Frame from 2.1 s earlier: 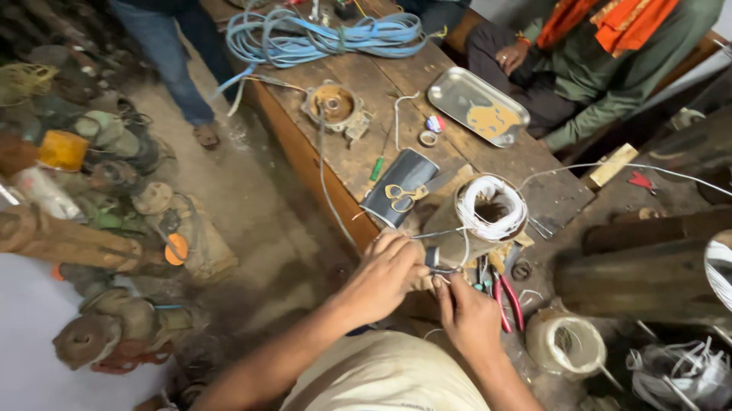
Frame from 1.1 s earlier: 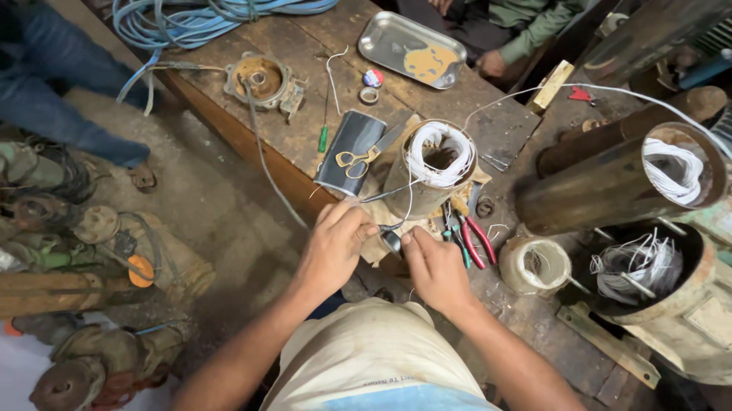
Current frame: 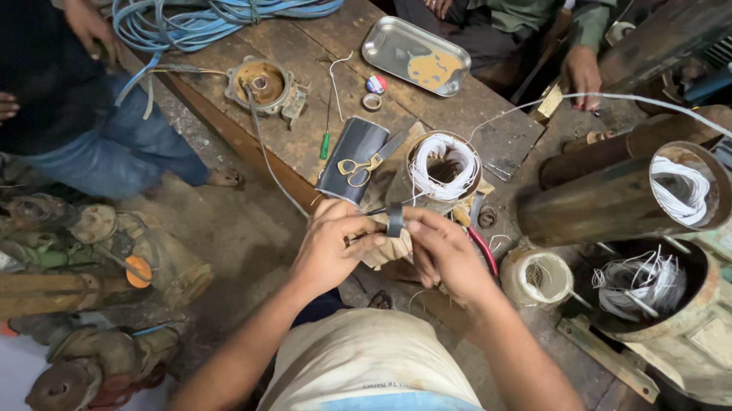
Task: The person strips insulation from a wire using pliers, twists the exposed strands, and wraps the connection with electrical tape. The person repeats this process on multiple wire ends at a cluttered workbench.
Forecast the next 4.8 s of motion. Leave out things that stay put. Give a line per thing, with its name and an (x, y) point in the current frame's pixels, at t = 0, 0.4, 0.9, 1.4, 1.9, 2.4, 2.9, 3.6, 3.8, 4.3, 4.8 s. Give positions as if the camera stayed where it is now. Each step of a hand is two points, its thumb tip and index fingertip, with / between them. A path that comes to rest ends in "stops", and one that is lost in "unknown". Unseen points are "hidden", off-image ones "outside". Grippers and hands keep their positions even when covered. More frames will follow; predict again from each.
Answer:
black electrical tape roll: (395, 220) (384, 210) (396, 213) (401, 231) (389, 205) (386, 200) (408, 246) (411, 250) (433, 240) (496, 210) (426, 269)
left hand: (384, 241)/(376, 230) (384, 221)/(375, 220) (390, 238)/(380, 226) (386, 217)/(376, 212) (390, 214)/(381, 215) (386, 220)/(373, 221) (409, 231)/(399, 227) (404, 233)/(403, 232) (401, 215)/(398, 219) (381, 238)/(388, 219) (386, 269)/(382, 257)
right hand: (416, 230)/(397, 224) (392, 238)/(389, 218) (426, 222)/(406, 216) (416, 228)/(411, 241) (399, 226)/(399, 214) (416, 208)/(403, 202) (408, 243)/(412, 242) (417, 251)/(414, 252) (458, 323)/(437, 334) (522, 189)/(487, 196) (429, 291)/(425, 287)

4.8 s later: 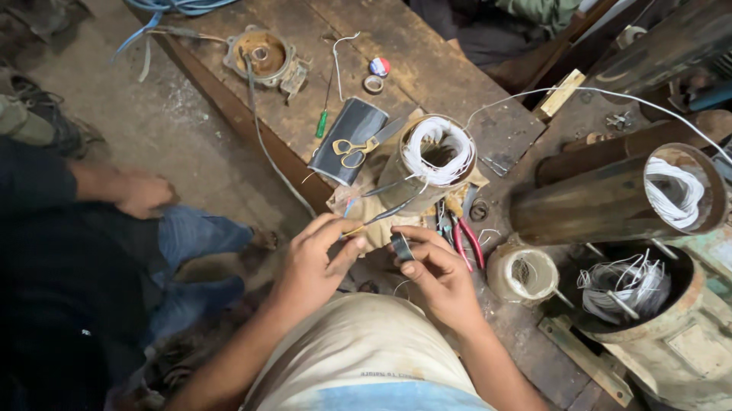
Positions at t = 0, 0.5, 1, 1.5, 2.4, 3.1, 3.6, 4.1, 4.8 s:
black electrical tape roll: (401, 247) (391, 247) (374, 260) (368, 236) (365, 208) (361, 206) (390, 238) (365, 210) (347, 195)
left hand: (360, 241)/(357, 229) (370, 252)/(369, 242) (356, 250)/(351, 241) (351, 246)/(361, 221) (368, 228)/(358, 223) (367, 225)/(362, 215) (368, 245)/(369, 233) (362, 223)/(357, 218) (352, 210)/(356, 203)
right hand: (402, 268)/(399, 265) (382, 271)/(393, 258) (379, 279)/(377, 275) (371, 256)/(371, 253) (394, 238)/(399, 233) (398, 236)/(392, 228) (414, 230)/(394, 237) (374, 234)/(379, 238) (388, 226)/(387, 227)

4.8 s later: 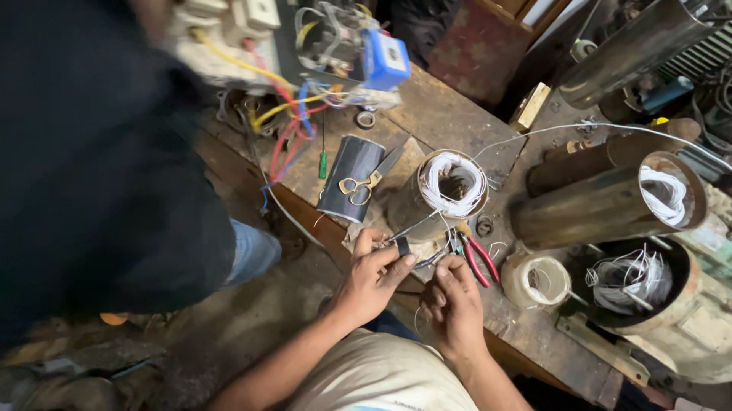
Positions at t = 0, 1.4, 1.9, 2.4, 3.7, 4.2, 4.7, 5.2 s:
black electrical tape roll: (401, 247) (423, 283) (424, 238) (461, 267) (439, 240) (440, 247) (443, 262) (432, 238)
left hand: (412, 262)/(408, 252) (403, 265)/(396, 260) (431, 260)/(432, 250) (443, 270)/(449, 250) (439, 251)/(430, 250) (443, 267)/(430, 254) (437, 250)/(430, 244) (432, 243)/(422, 243)
right hand: (443, 270)/(441, 270) (435, 281)/(427, 295) (432, 275)/(428, 256) (483, 263)/(464, 272) (445, 263)/(443, 255) (470, 247)/(448, 244) (458, 254)/(461, 265) (445, 261)/(436, 249)

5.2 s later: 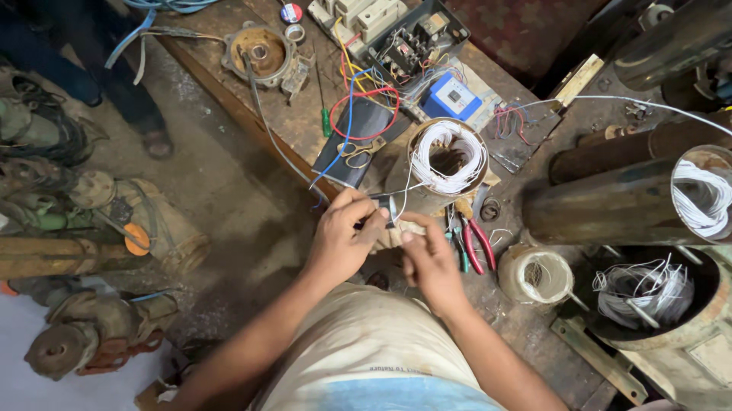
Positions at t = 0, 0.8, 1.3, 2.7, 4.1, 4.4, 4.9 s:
black electrical tape roll: (387, 209) (382, 203) hidden hidden (460, 220) stops
short motor stator with white windings and lead wires: (440, 166) (440, 166) (440, 166) (440, 166) (399, 162) (391, 161) (390, 160)
left hand: (384, 214)/(377, 213) (384, 214)/(372, 215) (409, 221)/(395, 220) (398, 235)/(402, 232) (381, 205)/(391, 172) (362, 188)/(394, 192) (363, 187)/(381, 205)
right hand: (405, 236)/(400, 222) (426, 207)/(423, 197) (410, 234)/(412, 235) (452, 241)/(469, 229) (345, 286)/(347, 267) (345, 285)/(345, 283) (343, 292)/(350, 284)

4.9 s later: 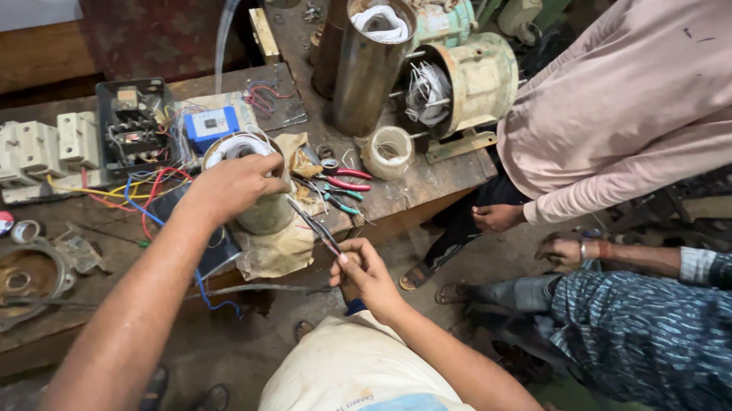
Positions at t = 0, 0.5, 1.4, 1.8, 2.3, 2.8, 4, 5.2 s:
short motor stator with white windings and lead wires: (252, 180) (253, 179) (253, 176) (253, 176) (253, 176) (253, 176) (274, 162) (283, 155)
left hand: (269, 190)/(291, 187) (276, 192)/(290, 188) (346, 266)/(365, 247) (318, 252)/(343, 239) (276, 119)/(261, 113) (374, 200)/(357, 195) (302, 137)/(294, 120) (295, 138)/(285, 123)
right hand: (341, 257)/(337, 251) (348, 266)/(352, 255) (352, 258)/(353, 251) (341, 256)/(346, 256) (359, 236)/(358, 238) (368, 225)/(368, 224) (326, 116)/(318, 103) (273, 96)/(268, 84)

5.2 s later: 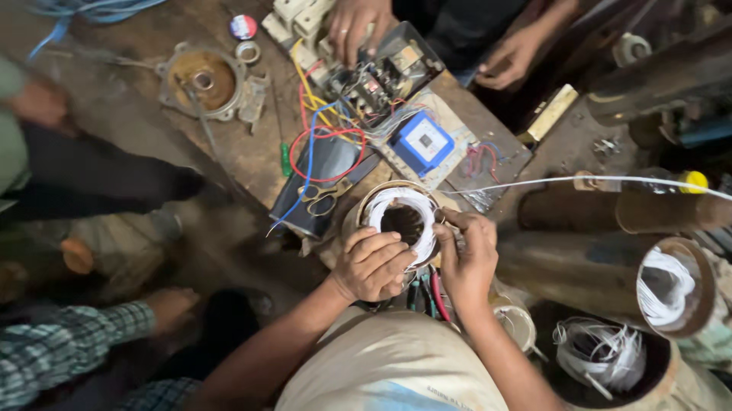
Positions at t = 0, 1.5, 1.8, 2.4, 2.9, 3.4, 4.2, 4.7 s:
short motor stator with white windings and lead wires: (397, 226) (393, 224) (394, 224) (392, 223) (392, 220) (384, 219) (380, 219) (391, 228)
left hand: (400, 274)/(414, 251) (410, 276)/(421, 258) (411, 275)/(421, 253) (415, 279)/(424, 258) (429, 283)/(429, 256) (431, 275)/(429, 250) (428, 271)/(427, 250) (417, 274)/(418, 247)
right hand: (437, 223)/(446, 213) (447, 221)/(454, 214) (447, 227)/(443, 215) (453, 262)/(466, 226) (491, 318)/(493, 289) (511, 328)/(511, 304) (493, 319)/(488, 300) (449, 294)/(448, 279)

